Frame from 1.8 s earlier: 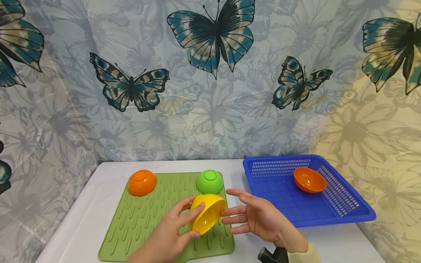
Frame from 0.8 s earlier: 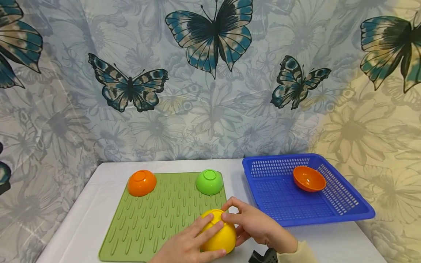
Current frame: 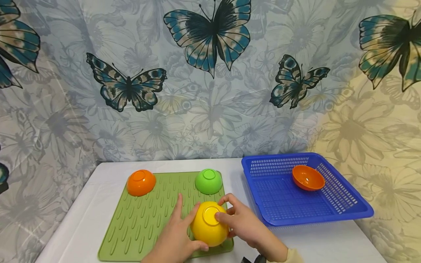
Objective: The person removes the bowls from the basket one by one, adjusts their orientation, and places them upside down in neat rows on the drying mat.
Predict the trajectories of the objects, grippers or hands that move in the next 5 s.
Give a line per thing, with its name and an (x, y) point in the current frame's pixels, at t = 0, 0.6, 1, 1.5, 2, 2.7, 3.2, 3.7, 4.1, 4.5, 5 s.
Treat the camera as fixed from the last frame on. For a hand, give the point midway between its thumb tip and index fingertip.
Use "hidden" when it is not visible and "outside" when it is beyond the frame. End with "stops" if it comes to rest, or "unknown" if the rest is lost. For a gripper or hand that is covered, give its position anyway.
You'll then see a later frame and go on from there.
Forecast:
yellow plastic bowl: (210, 224) (189, 224) (166, 222) (135, 227) (129, 228) stops
orange plastic bowl: (309, 178) (309, 178) (309, 178) (309, 178) (309, 178) (309, 178) (309, 178) (309, 178) (307, 178) (298, 178) (292, 179)
left hand: (211, 224) (189, 226) (165, 225) (132, 231) (127, 233) (131, 230) stops
right hand: (221, 211) (197, 217) (175, 219) (143, 223) (136, 226) (138, 226) (211, 172) (321, 159) (326, 165) (317, 169) (305, 173)

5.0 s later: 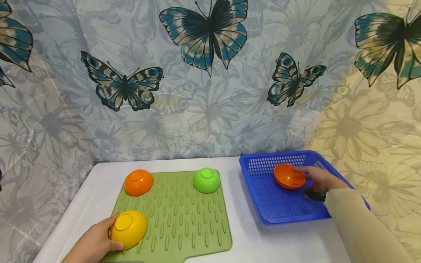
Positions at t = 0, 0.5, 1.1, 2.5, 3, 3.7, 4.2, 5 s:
orange plastic bowl: (289, 177) (285, 178) (286, 177) (260, 183) (231, 201) (214, 216) (206, 209) (216, 225)
left hand: (128, 231) (127, 231) (127, 231) (130, 217) (185, 202) (205, 209) (200, 205) (218, 244)
right hand: (303, 171) (295, 171) (303, 177) (276, 181) (246, 196) (230, 211) (236, 190) (232, 198)

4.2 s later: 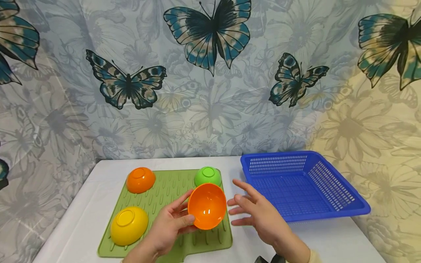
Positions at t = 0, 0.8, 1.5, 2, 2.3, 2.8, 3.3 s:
orange plastic bowl: (207, 207) (217, 223) (218, 230) (215, 220) (213, 220) (210, 220) hidden
left hand: (201, 203) (219, 242) (224, 251) (218, 221) (216, 220) (212, 220) unknown
right hand: (237, 189) (233, 197) (227, 211) (225, 207) (223, 207) (219, 217) unknown

